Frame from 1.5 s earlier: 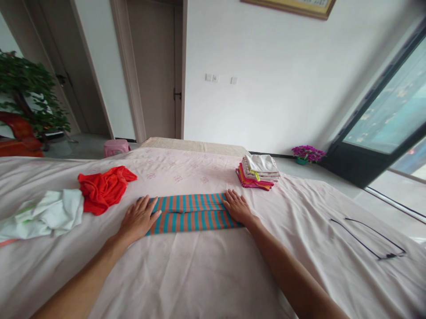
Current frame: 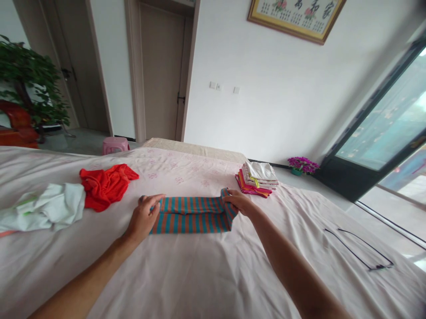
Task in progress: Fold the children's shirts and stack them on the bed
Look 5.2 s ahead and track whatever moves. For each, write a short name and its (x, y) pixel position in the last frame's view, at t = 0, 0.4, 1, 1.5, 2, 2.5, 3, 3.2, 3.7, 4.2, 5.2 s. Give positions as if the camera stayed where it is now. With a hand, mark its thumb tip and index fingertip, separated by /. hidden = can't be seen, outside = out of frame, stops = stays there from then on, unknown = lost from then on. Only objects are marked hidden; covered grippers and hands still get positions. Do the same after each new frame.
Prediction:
teal and orange striped shirt: (192, 215) (179, 215) (182, 215) (183, 214) (173, 214) stops
left hand: (161, 203)/(166, 197) (170, 206)/(171, 200) unknown
right hand: (223, 200)/(224, 199) (195, 199)/(192, 198) (216, 207)/(211, 201) (218, 208)/(213, 200) (213, 212)/(206, 206) (215, 214)/(206, 205) (217, 213)/(208, 207) (206, 215)/(198, 209) (196, 220)/(193, 212) (202, 223)/(192, 223) (202, 223)/(191, 224)

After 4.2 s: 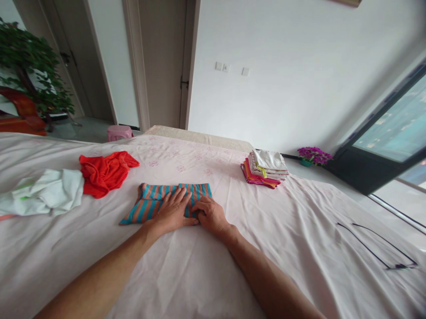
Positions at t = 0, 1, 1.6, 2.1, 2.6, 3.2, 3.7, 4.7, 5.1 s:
teal and orange striped shirt: (171, 204) (170, 204) (171, 203) (173, 203) (173, 203) (158, 197) (151, 201) stops
left hand: (196, 220)/(191, 195) (196, 221)/(191, 194) (197, 219)/(191, 194) (207, 230)/(207, 207) (199, 193)/(200, 190) (157, 185)/(158, 181) (141, 191)/(141, 177) (149, 191)/(148, 183) (152, 192)/(149, 192)
right hand: (203, 214)/(192, 213) (202, 214)/(191, 214) (210, 209)/(202, 203) (215, 201)/(214, 189) (207, 196)/(208, 184) (204, 203)/(201, 193) (203, 207)/(197, 198) (204, 210)/(196, 201) (204, 210)/(196, 201)

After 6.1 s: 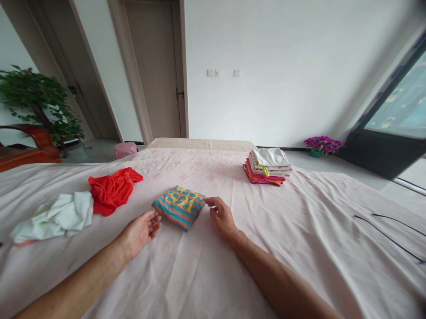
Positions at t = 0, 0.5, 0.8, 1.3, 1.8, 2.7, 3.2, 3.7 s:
teal and orange striped shirt: (179, 207) (179, 207) (179, 207) (179, 207) (179, 207) (181, 209) (180, 207) (184, 187)
right hand: (213, 214)/(203, 203) (201, 220)/(190, 215) (203, 220)/(191, 216) (204, 221)/(192, 217) (204, 221)/(192, 216) (205, 222)/(192, 216) (204, 220)/(191, 217) (198, 212)/(194, 208)

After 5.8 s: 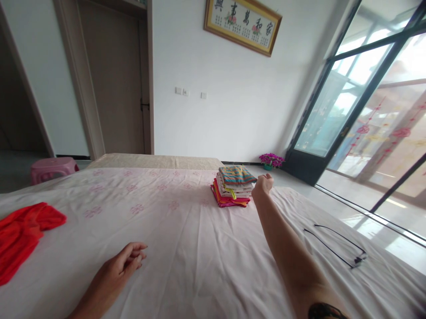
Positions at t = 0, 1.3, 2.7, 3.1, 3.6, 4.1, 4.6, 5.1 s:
white printed shirt with coral trim: outside outside (5, 223) (159, 250) (159, 252) (150, 243) (150, 246) (158, 247)
left hand: (141, 257)/(144, 249) (136, 254)/(144, 250) outside (111, 242)/(117, 240) (127, 253)/(130, 250) (83, 249)/(84, 246) (97, 246)/(102, 254) (113, 252)/(123, 236)
right hand: (257, 175)/(260, 169) (197, 207)/(193, 198) (183, 235)/(178, 225) (187, 231)/(180, 226) (184, 231)/(180, 231) (207, 211)/(205, 218) (189, 225)/(190, 227) (194, 221)/(196, 229)

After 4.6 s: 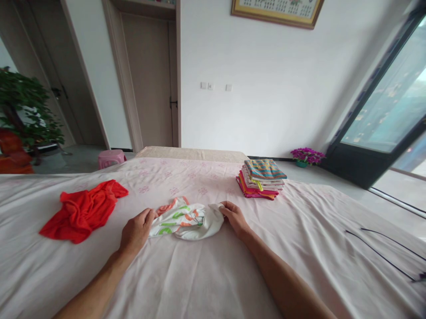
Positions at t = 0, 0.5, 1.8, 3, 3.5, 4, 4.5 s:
white printed shirt with coral trim: (188, 220) (194, 221) (194, 228) (186, 228) (185, 220) (187, 212) (185, 175)
left hand: (153, 212)/(155, 219) (163, 219)/(169, 209) (170, 219)/(170, 220) (158, 210)/(154, 209) (154, 200)/(152, 200) (120, 177)/(123, 180) unknown
right hand: (220, 208)/(220, 210) (224, 204)/(226, 212) (215, 230)/(210, 220) (217, 234)/(208, 224) (227, 211)/(222, 211) (247, 191)/(241, 192) (233, 153)/(233, 154)

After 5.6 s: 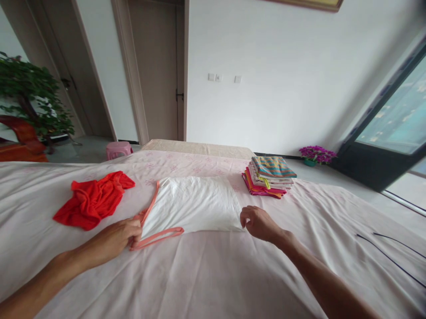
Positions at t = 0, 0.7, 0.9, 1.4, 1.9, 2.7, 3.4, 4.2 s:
left hand: (129, 241)/(133, 251) (157, 233)/(153, 240) (167, 193)/(164, 198) (166, 184)/(167, 183) (175, 190)/(173, 187) (181, 189)/(183, 183) (172, 193)/(169, 184) (171, 193)/(169, 184)
right hand: (251, 224)/(244, 228) (220, 216)/(221, 223) (214, 202)/(212, 208) (212, 205)/(210, 208) (212, 205)/(210, 208) (212, 206)/(208, 204) (209, 191)/(213, 184) (227, 186)/(232, 180)

